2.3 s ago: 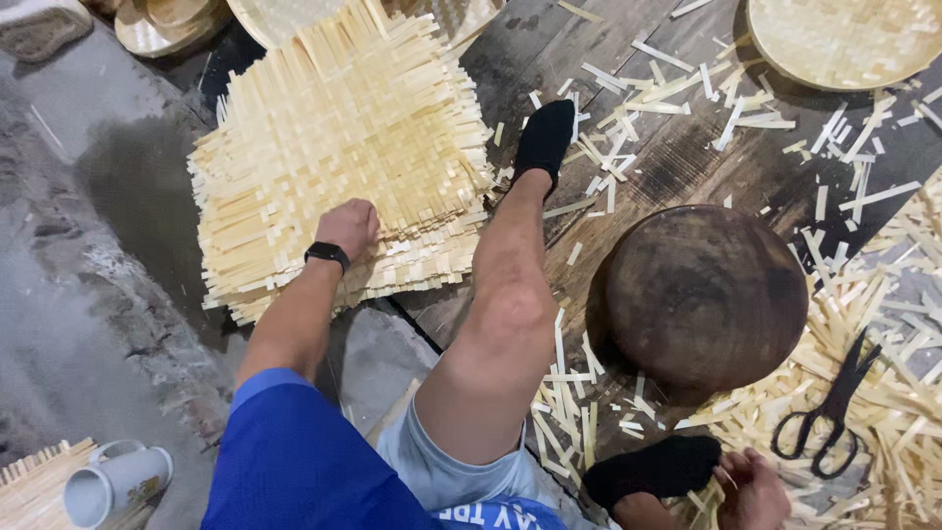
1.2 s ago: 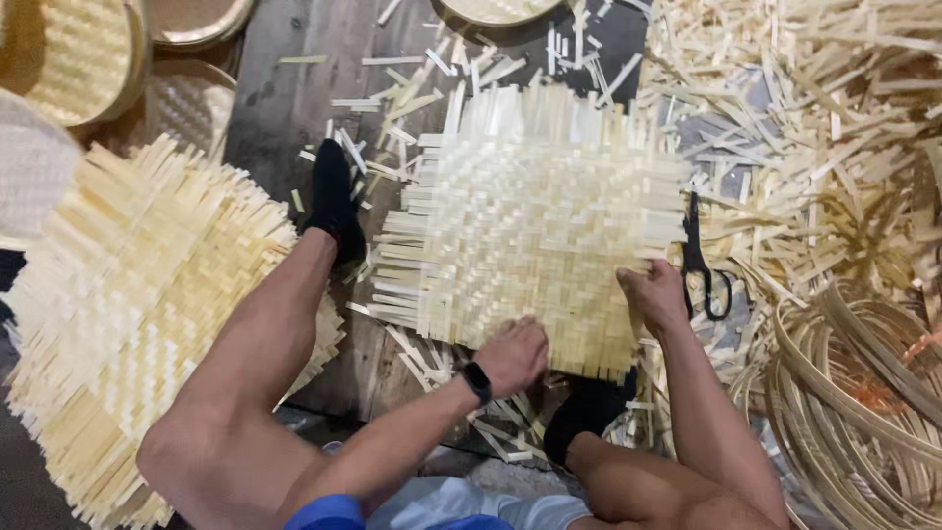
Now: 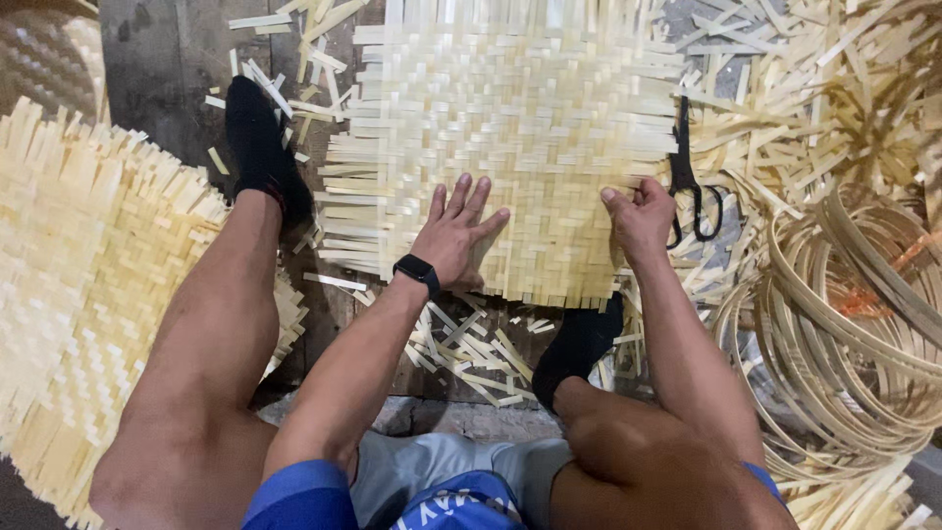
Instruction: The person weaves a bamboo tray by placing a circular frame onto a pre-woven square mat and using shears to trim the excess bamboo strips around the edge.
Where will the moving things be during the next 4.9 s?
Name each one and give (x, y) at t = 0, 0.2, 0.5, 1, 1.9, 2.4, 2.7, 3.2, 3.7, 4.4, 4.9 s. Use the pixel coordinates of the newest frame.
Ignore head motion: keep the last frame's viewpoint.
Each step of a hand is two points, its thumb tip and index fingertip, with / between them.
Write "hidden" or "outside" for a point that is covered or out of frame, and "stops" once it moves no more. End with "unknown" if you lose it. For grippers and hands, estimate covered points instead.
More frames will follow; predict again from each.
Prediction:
square woven bamboo mat: (508, 147) (508, 145) (515, 128) (518, 135) (512, 129) (517, 134) (512, 130) (521, 143) (519, 144) (516, 147) (492, 151)
bamboo hoop frame: hidden hidden hidden hidden hidden hidden hidden hidden hidden (929, 113) (598, 53)
orange tie string: (876, 287) (876, 287) (876, 287) (876, 287) outside outside outside outside hidden hidden hidden
thin bamboo hoop: hidden hidden outside outside outside (844, 148) stops
left hand: (475, 286)/(508, 210) (477, 284)/(508, 209) (481, 279)/(512, 207) (487, 280)/(519, 204) (488, 276)/(518, 200) (485, 281)/(516, 204) (486, 279)/(516, 199) (491, 281)/(522, 205) (491, 284)/(522, 209) (489, 283)/(514, 210) (476, 170)/(513, 151)
right hand: (607, 192)/(614, 182) (603, 191)/(614, 180) (607, 190)/(630, 178) (935, 344)/outside (899, 250)/(935, 223) (861, 232)/(887, 222) (849, 236)/(878, 229) (916, 311)/(941, 296) outside (888, 223)/(888, 219) outside/(856, 73)

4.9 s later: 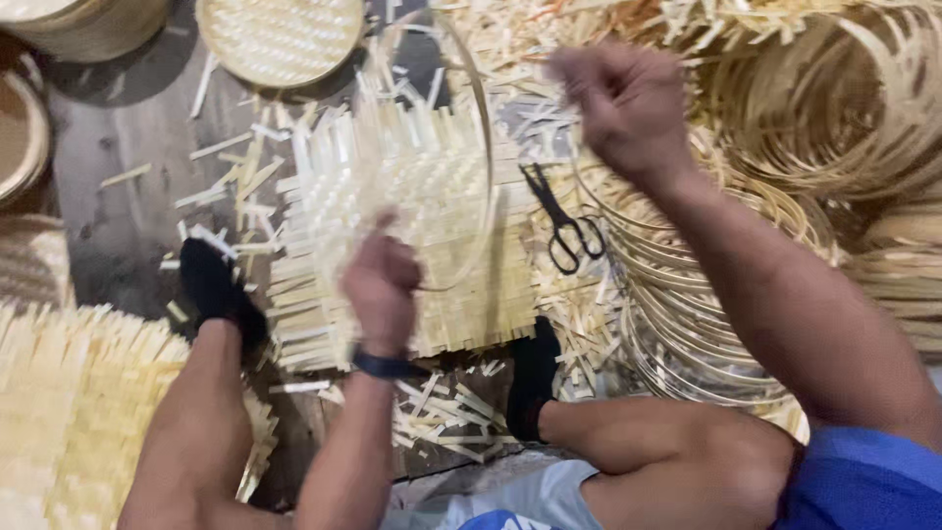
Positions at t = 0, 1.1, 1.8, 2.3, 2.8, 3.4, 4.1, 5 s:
bamboo hoop frame: (427, 150) (400, 193) (411, 226) (411, 234) (407, 235) (420, 253) (425, 256) (430, 259)
left hand: (374, 238)/(399, 222) (271, 265)/(302, 288) (269, 257)/(288, 291) (273, 264)/(298, 290) (306, 267)/(304, 268) (344, 291)/(333, 280) (352, 296)/(340, 281) (397, 198)/(390, 180)
right hand: (561, 83)/(569, 122) (533, 175)/(514, 196) (541, 171)/(524, 195) (532, 181)/(518, 205) (501, 223)/(501, 213) (501, 241)/(507, 233) (504, 237)/(507, 230) (402, 362)/(395, 308)

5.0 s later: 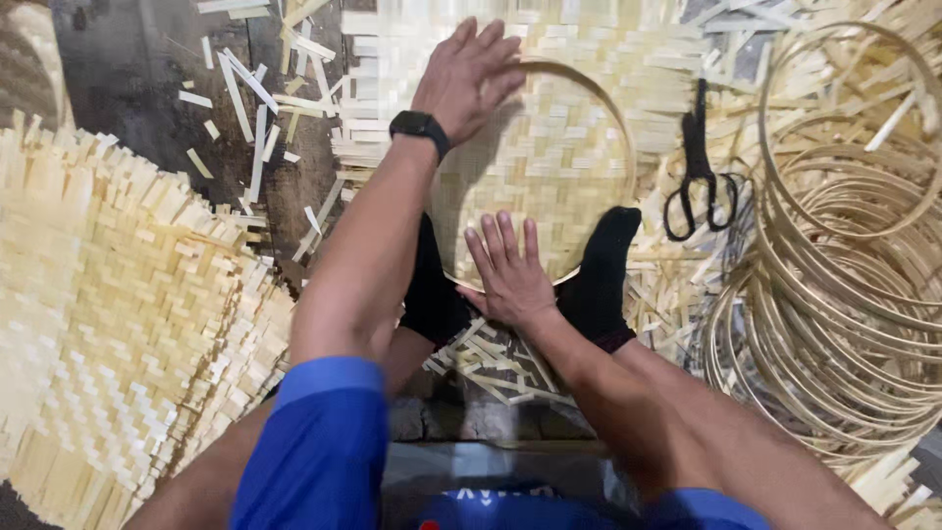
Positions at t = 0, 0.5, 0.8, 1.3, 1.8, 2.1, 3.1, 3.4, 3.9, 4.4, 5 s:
square woven bamboo mat: (530, 155) (523, 131) (527, 151) (527, 154) (509, 181) (504, 191) (517, 175) (523, 157) (496, 270) (495, 281) (519, 284)
round wooden mold: hidden hidden hidden hidden hidden hidden hidden hidden (540, 171) (529, 189) (530, 186)
left hand: (513, 73)/(509, 38) (519, 52)/(518, 46) (520, 48)/(501, 76) (509, 37)/(498, 62) (404, 111)/(407, 131) (408, 111)/(415, 141) (404, 152)/(402, 162) (377, 145)/(395, 135) (384, 145)/(406, 132) (433, 161)/(424, 149) (524, 230)/(541, 198)
right hand: (459, 288)/(468, 226) (527, 108)/(547, 54) (555, 55)/(559, 85) (612, 76)/(605, 93) (429, 76)/(471, 91) (436, 83)/(470, 93) (618, 202)/(636, 190) (631, 179)/(639, 185) (669, 172)/(634, 169) (602, 224)/(612, 224) (655, 263)/(654, 268)

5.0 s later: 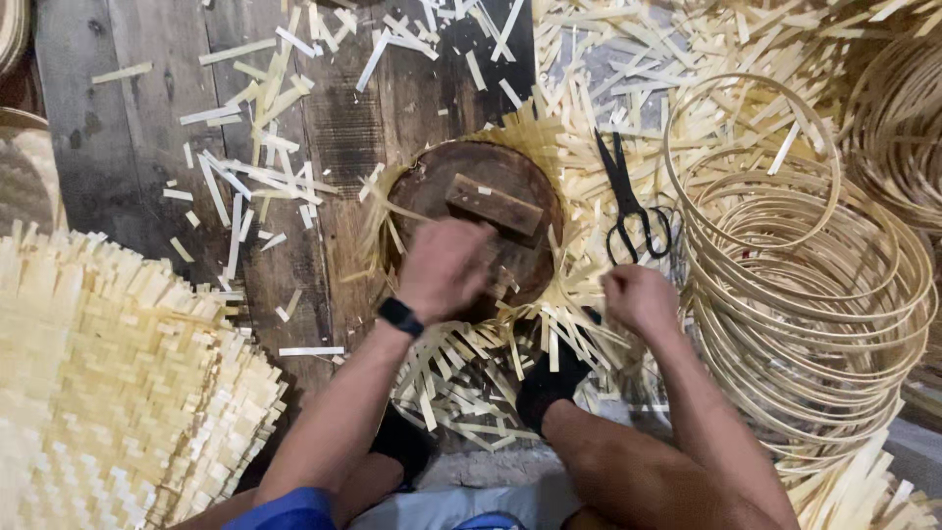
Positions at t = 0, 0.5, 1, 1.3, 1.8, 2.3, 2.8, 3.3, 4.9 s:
round wooden mold: (475, 225) (478, 221) (479, 222) (476, 223) (476, 224) (474, 214) (484, 218) (490, 218) (505, 196)
bunch of long bamboo strips: hidden (741, 284) (576, 292) (643, 230) (570, 249) (507, 266) (818, 211) (571, 285) (660, 222)
left hand: (475, 265)/(487, 234) (493, 300)/(498, 250) (492, 301)/(499, 254) (490, 299)/(500, 254) (485, 295)/(501, 249) (498, 296)/(497, 251) (498, 301)/(498, 250) (499, 294)/(497, 248) (198, 228)/(214, 229)
right hand: (605, 281)/(608, 287) (691, 246)/(679, 263) (579, 297)/(582, 299) (624, 252)/(628, 266) (724, 275)/(712, 285) (575, 326)/(582, 311) (708, 243)/(692, 250) (614, 274)/(611, 279) (623, 256)/(601, 265)

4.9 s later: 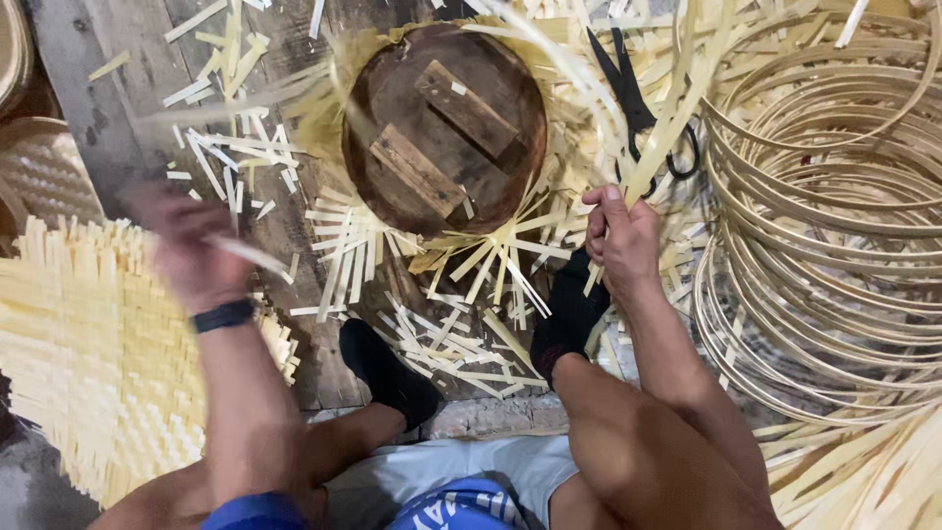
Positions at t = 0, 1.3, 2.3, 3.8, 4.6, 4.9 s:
square woven bamboo mat: (442, 247) (467, 236) (441, 244) (479, 288) (467, 300) (467, 300)
round wooden mold: (445, 130) (445, 130) (439, 136) (449, 184) (453, 191) (456, 191)
bamboo hoop frame: (445, 132) (445, 132) (445, 132) (452, 188) (456, 195) (459, 195)
black shears: (642, 115) (642, 115) (638, 139) (566, 129) (614, 142) (569, 145)
left hand: (178, 203)/(189, 203) (490, 246)/(485, 235) (511, 108)/(414, 88) (481, 251)/(492, 171) (451, 260)/(497, 212) (446, 247)/(493, 215)
right hand: (611, 187)/(589, 201) outside/(850, 518) (642, 192)/(666, 168) (587, 163)/(619, 161) (622, 180)/(649, 179) (584, 173)/(618, 161)

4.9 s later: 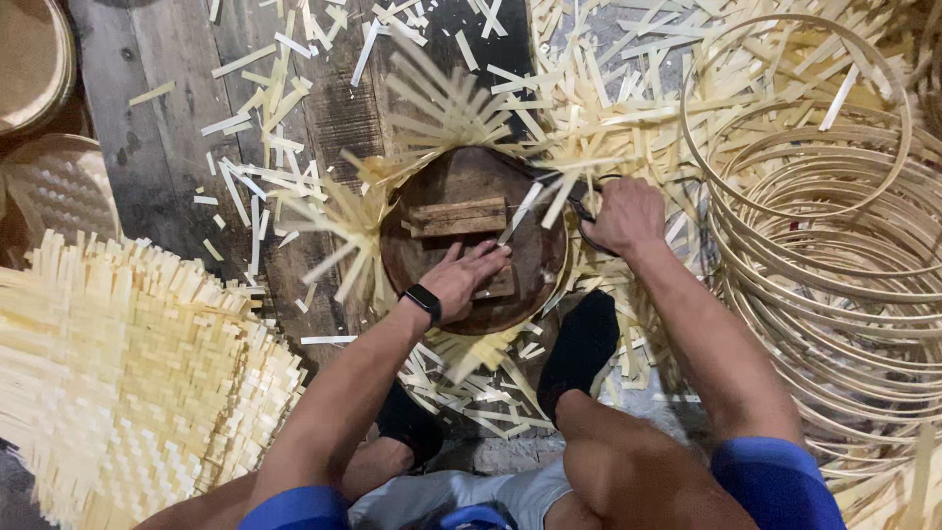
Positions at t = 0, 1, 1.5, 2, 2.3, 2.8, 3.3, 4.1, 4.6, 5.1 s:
square woven bamboo mat: (478, 342) (478, 341) (454, 161) (476, 161) (478, 165) (426, 169) (434, 170) (444, 162) stops
round wooden mold: (474, 240) (471, 253) (470, 257) (471, 259) (465, 257) (466, 261) (471, 266) (465, 265) (465, 266) (473, 269)
bamboo hoop frame: (475, 243) (470, 253) (468, 257) (469, 257) (463, 256) (465, 260) (469, 265) (464, 264) (464, 264) (472, 268)
black shears: (577, 199) (555, 194) (555, 197) (555, 200) (601, 231) (619, 247) (583, 236) (695, 265) (702, 95) (572, 243)
left hand: (459, 290)/(505, 262) (521, 243)/(428, 215) (523, 272)/(449, 209) (516, 295)/(468, 210) (502, 306)/(482, 217) (488, 309)/(494, 240) (476, 298)/(503, 252) (487, 319)/(507, 265) (489, 319)/(503, 265) (437, 178)/(402, 147)
right hand: (591, 224)/(622, 215) (576, 224)/(607, 215) (591, 230)/(607, 204) (576, 232)/(593, 182) (598, 237)/(617, 214) (627, 229)/(643, 233) (595, 228)/(610, 217) (704, 283)/(735, 285) (706, 129)/(737, 135) (589, 279)/(617, 273)

